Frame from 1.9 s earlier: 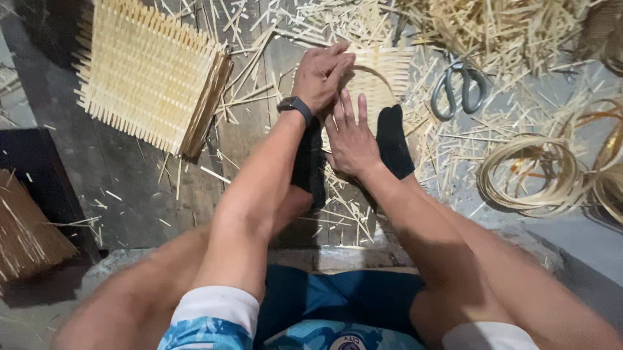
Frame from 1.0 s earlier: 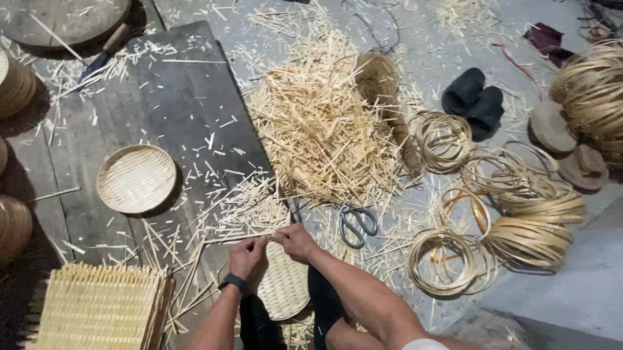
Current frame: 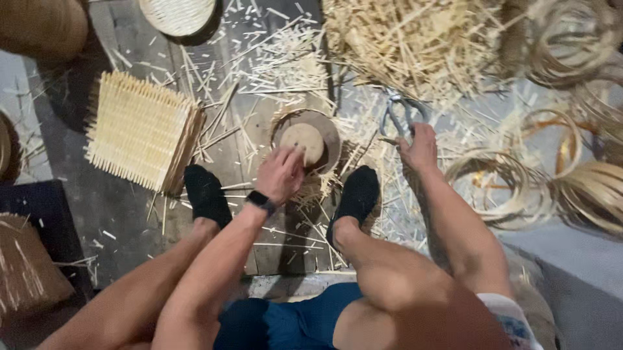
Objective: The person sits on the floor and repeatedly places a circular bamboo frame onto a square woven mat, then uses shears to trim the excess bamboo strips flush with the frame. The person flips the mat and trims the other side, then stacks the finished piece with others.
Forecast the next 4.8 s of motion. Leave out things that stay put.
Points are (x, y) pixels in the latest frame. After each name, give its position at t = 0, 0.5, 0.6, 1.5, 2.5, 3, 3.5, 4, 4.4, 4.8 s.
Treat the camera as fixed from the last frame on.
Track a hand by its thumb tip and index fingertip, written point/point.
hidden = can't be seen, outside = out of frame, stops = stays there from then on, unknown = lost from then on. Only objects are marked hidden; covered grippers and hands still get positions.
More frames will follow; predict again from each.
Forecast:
large metal shears: (400, 109) (399, 122) (404, 131) (369, 148) (346, 137) (347, 139) (355, 135) (361, 135) (357, 139) (353, 137)
round wooden mold with knob: (306, 142) (307, 147) (310, 150) (312, 156) (307, 156) stops
woven bamboo mat: (306, 142) (307, 147) (310, 150) (312, 154) (307, 156) stops
left hand: (300, 168)/(302, 147) (324, 165)/(311, 126) (321, 171)/(318, 130) (322, 179)/(311, 137) (324, 174)/(306, 132) (318, 181)/(312, 136) (318, 182)/(312, 136) (326, 180)/(308, 137) (321, 177)/(301, 135) (318, 183)/(311, 140)
right hand: (399, 141)/(413, 126) (397, 149)/(414, 133) (403, 161)/(415, 146) (380, 155)/(390, 146) (364, 149)/(381, 139) (367, 143)/(376, 137) (368, 150)/(383, 137) (376, 143)/(385, 134) (371, 143)/(383, 142) (372, 144)/(381, 141)

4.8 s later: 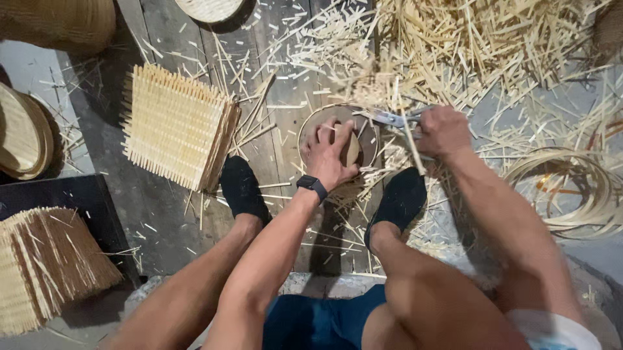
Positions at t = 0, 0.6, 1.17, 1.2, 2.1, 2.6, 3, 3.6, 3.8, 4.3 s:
large metal shears: (397, 121) (390, 119) (461, 148) (463, 159) (461, 122) (457, 120) stops
round wooden mold with knob: (339, 142) (338, 143) (331, 135) (332, 135) (347, 157) (351, 157) (353, 152) (350, 143) (346, 138) (370, 142)
woven bamboo mat: (339, 142) (337, 143) (331, 135) (332, 135) (351, 151) (353, 153) (353, 151) (351, 145) (346, 138) (358, 135)
left hand: (355, 170)/(350, 123) (354, 173)/(358, 130) (355, 143)/(324, 111) (355, 144)/(324, 112) (353, 120)/(349, 115) (365, 116)/(359, 110) (318, 149)/(314, 149) (328, 164)/(332, 164) (335, 164)/(336, 160) (347, 156)/(343, 137)
right hand: (418, 127)/(429, 124) (407, 130)/(422, 113) (452, 165)/(462, 166) (454, 174)/(461, 173) (433, 152)/(447, 146) (386, 151)/(389, 154) (455, 129)/(438, 134) (382, 164)/(382, 166) (375, 157)/(377, 161) (362, 163)/(388, 130)

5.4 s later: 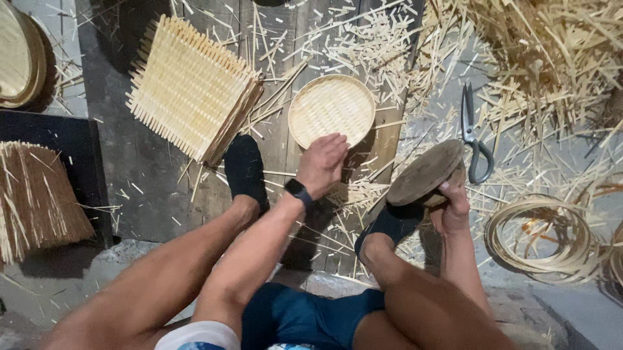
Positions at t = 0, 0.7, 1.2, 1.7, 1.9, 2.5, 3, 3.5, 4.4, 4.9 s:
round wooden mold with knob: (426, 174) (449, 191) (467, 216) (401, 170) (360, 143) (351, 137) hidden hidden hidden hidden
woven bamboo mat: (332, 112) outside outside outside stops
woven bamboo mat: (190, 88) (190, 88) (190, 88) (190, 88) (190, 88) (175, 76) (349, 141) stops
circular bamboo frame: hidden hidden hidden hidden hidden hidden hidden hidden (592, 257) (412, 185)
left hand: (342, 154)/(347, 143) (273, 28)/(286, 11) (267, 18)/outside (357, 118)/(351, 111) (323, 130)/(326, 124) (203, 95)/(199, 76) (339, 197)/(350, 183) (310, 147)/(303, 139) (275, 106)/(268, 92) (364, 123)/(380, 129)
right hand: (444, 185)/(439, 161) (471, 204)/(465, 181) (487, 232)/(484, 213) (435, 172)/(424, 156) (394, 147)/(384, 146) (386, 160)/(378, 169) (386, 155)/(393, 151) (387, 157)/(394, 148) outside (512, 173)/(490, 181)

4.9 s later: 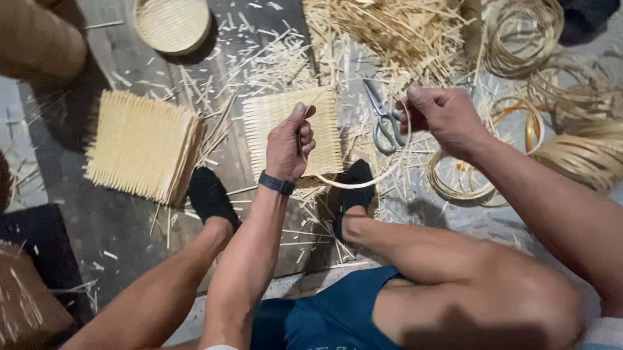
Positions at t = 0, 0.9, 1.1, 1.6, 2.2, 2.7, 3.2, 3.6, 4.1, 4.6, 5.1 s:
woven bamboo mat: (290, 132) (290, 132) (290, 132) (290, 132) (290, 132) (290, 132) (290, 132) (290, 132) (304, 121) (303, 145) (308, 109)
circular bamboo frame: (352, 138) (310, 150) (299, 126) (294, 124) (304, 143) (301, 144) (300, 149) (302, 149) (304, 137) (305, 149) (309, 112)
left hand: (299, 106)/(314, 110) (257, 109)/(251, 126) (241, 110)/(244, 125) (237, 114)/(244, 129) (265, 144)/(262, 138) (265, 148)/(261, 145) (264, 156)/(261, 154) (264, 156)/(258, 153) (289, 108)/(290, 107) (292, 109)/(287, 122) (296, 132)/(295, 107)
right hand: (408, 94)/(400, 109) (326, 101)/(357, 123) (353, 88)/(350, 123) (355, 100)/(344, 122) (337, 132)/(339, 124) (336, 132)/(338, 126) (333, 139)/(334, 134) (329, 142)/(335, 129) (291, 182)/(285, 148) (308, 111)/(312, 118) (412, 96)/(419, 96)

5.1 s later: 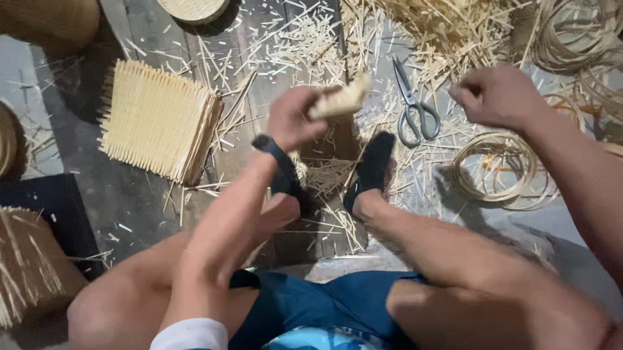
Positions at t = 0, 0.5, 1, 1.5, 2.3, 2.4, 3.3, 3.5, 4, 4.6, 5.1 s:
large metal shears: (411, 105) (412, 118) (415, 149) (374, 143) (371, 128) (372, 130) (375, 128) (367, 124) (371, 126) (380, 123) (372, 121)
round wooden mold with knob: (336, 122) (326, 144) (329, 144) (323, 138) (329, 144) stops
woven bamboo mat: (339, 100) (328, 138) (331, 141) (324, 134) (331, 139) stops
circular bamboo frame: (339, 102) (326, 142) (329, 144) (323, 138) (329, 144) stops
left hand: (322, 122)/(325, 96) (336, 173)/(337, 132) (337, 175)/(357, 140) (336, 161)/(323, 121) (337, 170)/(336, 122) (334, 171)/(337, 125) (334, 169)/(329, 124) (331, 174)/(341, 128) (341, 170)/(336, 124) (349, 163)/(326, 120) (340, 175)/(343, 126)
right hand: (457, 95)/(464, 95) (413, 150)/(428, 133) (403, 159)/(419, 164) (364, 156)/(370, 170) (386, 142)/(402, 134) (389, 140)/(400, 134) (389, 138)/(402, 131) (386, 135)/(398, 123) (388, 133)/(396, 127) (393, 132)/(404, 122) (392, 131)/(398, 118)

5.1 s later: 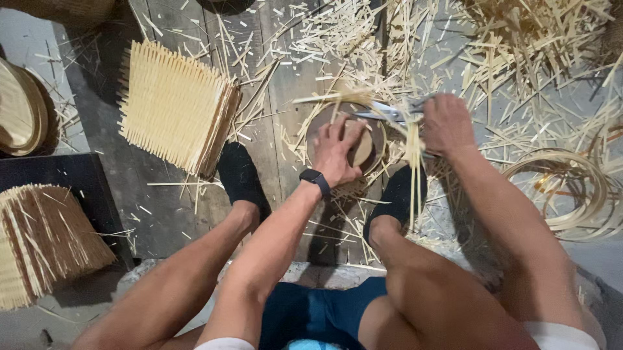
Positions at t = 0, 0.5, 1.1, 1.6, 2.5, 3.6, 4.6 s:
large metal shears: (399, 113) (394, 110) (402, 116) (487, 109) stops
round wooden mold with knob: (346, 140) (349, 140) (345, 140) (351, 146) (355, 150) (357, 148) (461, 144)
woven bamboo mat: (346, 140) (349, 140) (345, 140) (351, 145) (355, 149) (351, 145) (323, 127)
circular bamboo frame: (346, 140) (349, 140) (345, 140) (351, 145) (355, 149) (351, 145) (323, 127)
left hand: (356, 172)/(364, 120) (366, 171)/(368, 122) (353, 177)/(367, 130) (335, 117)/(329, 107) (320, 143)/(316, 144) (326, 157)/(321, 157) (344, 135)/(331, 124)
right hand: (423, 125)/(432, 110) (423, 131)/(429, 110) (427, 126)/(435, 119) (432, 137)/(446, 123) (390, 154)/(391, 154) (388, 158)/(406, 139) (439, 148)/(495, 130)

